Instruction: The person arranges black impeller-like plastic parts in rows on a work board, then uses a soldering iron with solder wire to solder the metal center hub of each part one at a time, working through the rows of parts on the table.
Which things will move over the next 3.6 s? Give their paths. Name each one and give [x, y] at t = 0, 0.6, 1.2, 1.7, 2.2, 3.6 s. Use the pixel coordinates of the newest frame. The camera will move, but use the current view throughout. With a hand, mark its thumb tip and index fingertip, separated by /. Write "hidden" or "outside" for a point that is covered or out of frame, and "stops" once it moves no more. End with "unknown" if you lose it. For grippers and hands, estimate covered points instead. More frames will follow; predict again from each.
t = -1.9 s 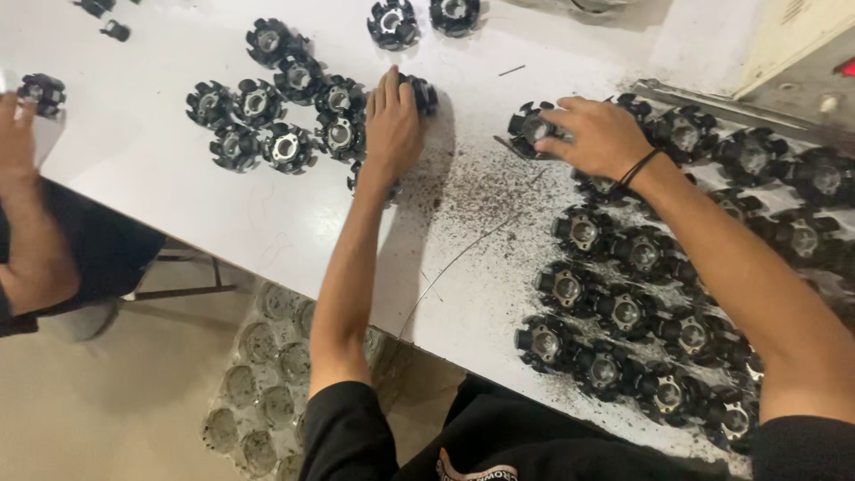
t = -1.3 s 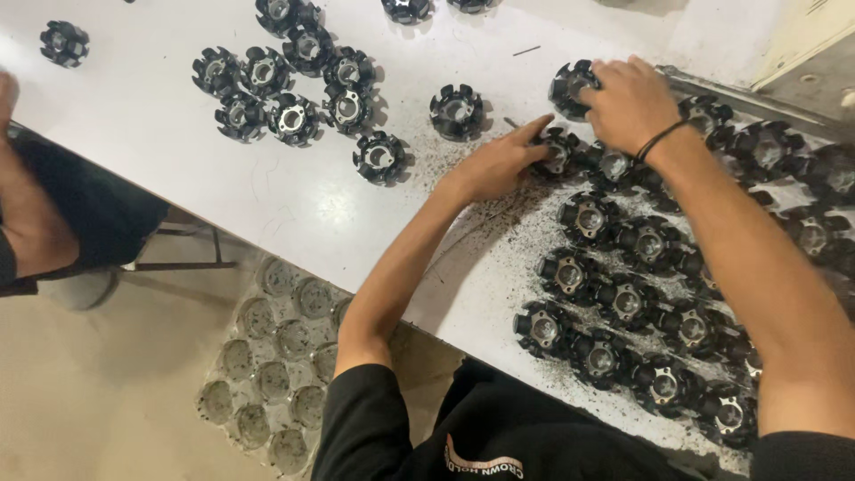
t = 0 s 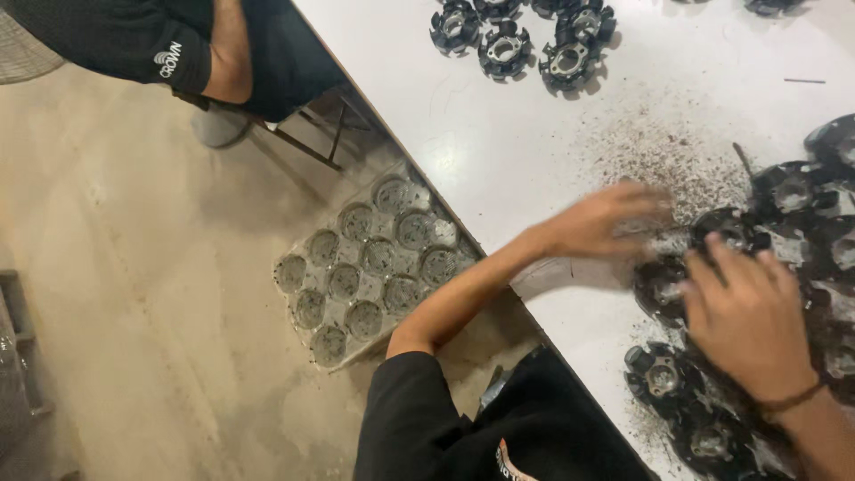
black finned part with metal hub: [836, 147] [836, 147] hidden hidden outside [853, 144]
black finned part with metal hub: [568, 63] [565, 138] [609, 324] [620, 327] [616, 319] [616, 319]
black finned part with metal hub: [585, 23] [585, 23] [585, 23] [585, 23] [585, 23] [551, 40]
black finned part with metal hub: outside outside outside outside outside [553, 31]
black finned part with metal hub: [772, 4] hidden hidden hidden outside [554, 21]
left hand: [651, 244]/[670, 204] [587, 163]/[576, 114] [604, 359]/[619, 299] [646, 327]/[641, 284] [798, 25]/outside [561, 72]/[553, 9]
right hand: [678, 287]/[695, 258] [651, 317]/[676, 290] [656, 320]/[673, 294] [688, 286]/[703, 280] [777, 189]/[812, 153] [763, 177]/[800, 140]

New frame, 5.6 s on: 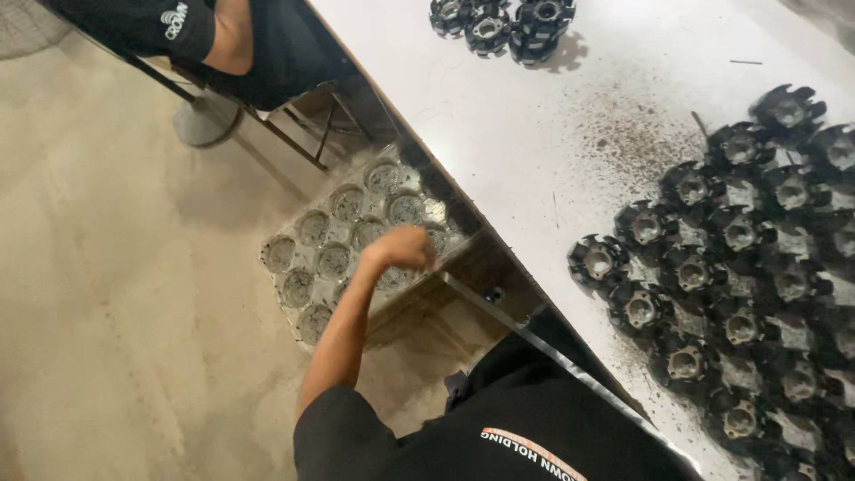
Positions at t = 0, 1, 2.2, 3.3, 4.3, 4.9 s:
thin solder wire: [514, 327] outside hidden hidden outside hidden
left hand: [433, 272]/[428, 270] outside outside outside outside outside
right hand: [708, 480]/[704, 464] outside outside outside outside outside

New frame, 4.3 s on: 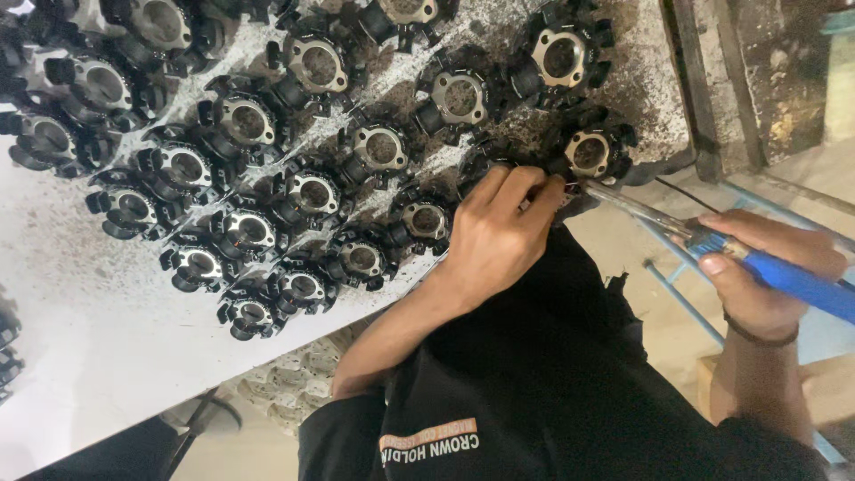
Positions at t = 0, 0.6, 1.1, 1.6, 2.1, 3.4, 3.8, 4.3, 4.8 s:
thin solder wire: [566, 190] hidden hidden hidden hidden [306, 243] [335, 260] [340, 266] [313, 236]
blue-handled soldering iron: [741, 257] [758, 233] [739, 154] [735, 155] [767, 65] outside outside outside outside
left hand: [543, 207]/[557, 179] [532, 218]/[559, 185] [501, 126]/[524, 89] [516, 136]/[536, 103] [475, 142]/[520, 97] outside outside outside outside
right hand: [702, 254]/[715, 219] [718, 245]/[725, 201] [699, 158]/[716, 127] [683, 163]/[705, 120] [763, 65]/[757, 42] outside outside outside outside

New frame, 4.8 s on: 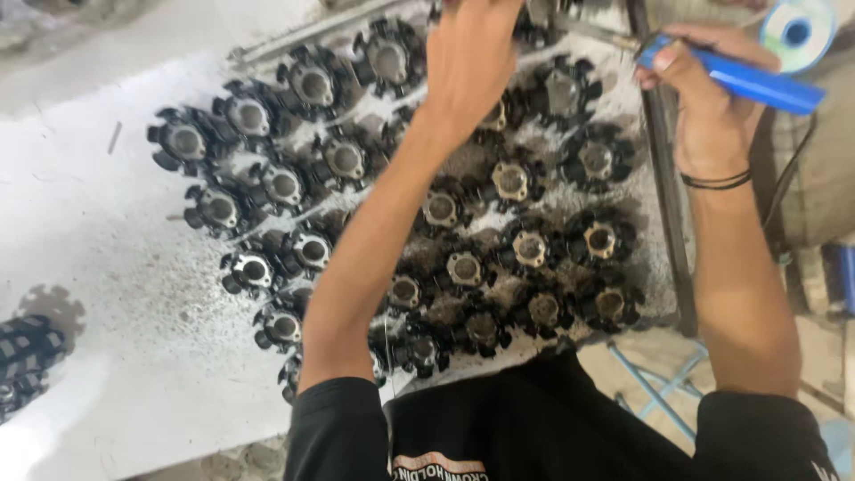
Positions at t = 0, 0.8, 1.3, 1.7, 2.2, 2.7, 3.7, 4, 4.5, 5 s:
thin solder wire: [387, 327] [406, 332] [385, 349] [392, 352] [391, 360] [389, 368] [389, 382] [389, 386] hidden hidden
blue-handled soldering iron: [688, 61] [686, 19] [616, 69] [602, 48] [629, 94] [622, 146] [638, 229] [633, 231] [630, 229] [639, 312]
left hand: [499, 21]/[513, 3] [521, 35]/[533, 21] [429, 64]/[445, 42] [445, 60]/[453, 47] [431, 94]/[437, 78] [463, 131]/[473, 119] [468, 207]/[485, 183] [484, 198]/[494, 189] [489, 203]/[499, 188] [472, 272]/[492, 251]
right hand: [671, 62]/[677, 41] [655, 9]/[655, 1] [596, 66]/[589, 49] [573, 47]/[568, 34] [611, 81]/[605, 64] [593, 143]/[592, 131] [616, 221]/[617, 206] [603, 224]/[608, 207] [585, 216]/[594, 201] [619, 300]/[622, 280]

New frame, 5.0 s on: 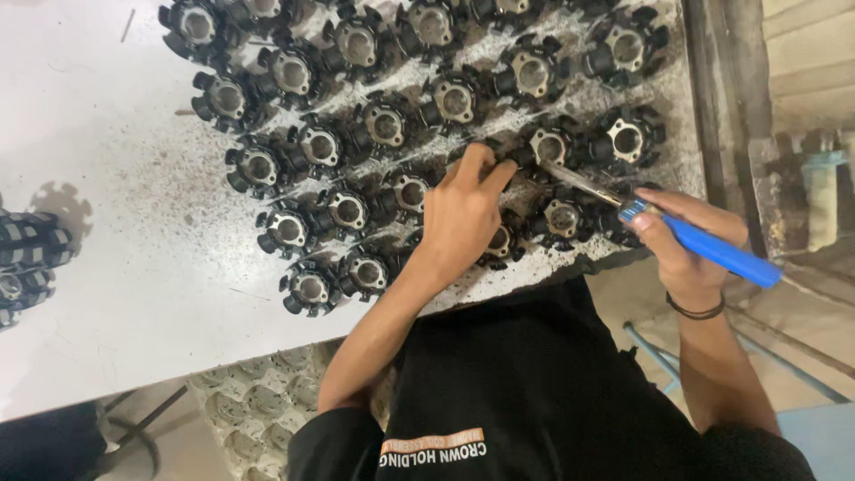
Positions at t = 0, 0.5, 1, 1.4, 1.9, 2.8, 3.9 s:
thin solder wire: hidden hidden hidden [417, 305] [420, 309] [373, 328] hidden
blue-handled soldering iron: [664, 223] [662, 222] [671, 206] [667, 308] [667, 319] [606, 324] [617, 254]
left hand: [485, 183]/[507, 155] [508, 179]/[527, 165] [512, 171]/[522, 155] [518, 240]/[531, 223] [533, 250]/[544, 238] [454, 273]/[470, 253] [444, 221]/[457, 191]
right hand: [643, 209]/[646, 191] [630, 210]/[641, 192] [637, 202]/[644, 179] [650, 297]/[657, 280] [635, 307]/[646, 284] [587, 317]/[592, 296] [602, 248]/[599, 222]

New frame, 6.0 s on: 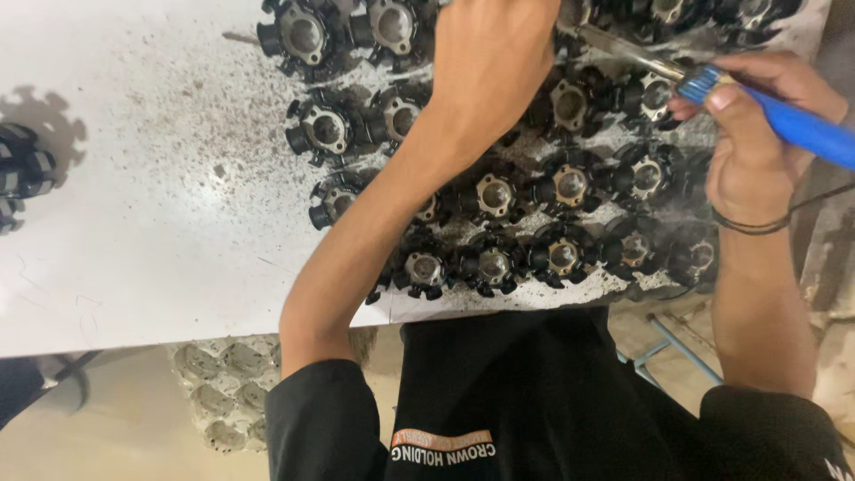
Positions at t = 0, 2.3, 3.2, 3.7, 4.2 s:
blue-handled soldering iron: [732, 99] outside outside outside outside
left hand: [541, 17]/outside outside unknown
right hand: [722, 96]/[722, 84] outside outside outside outside

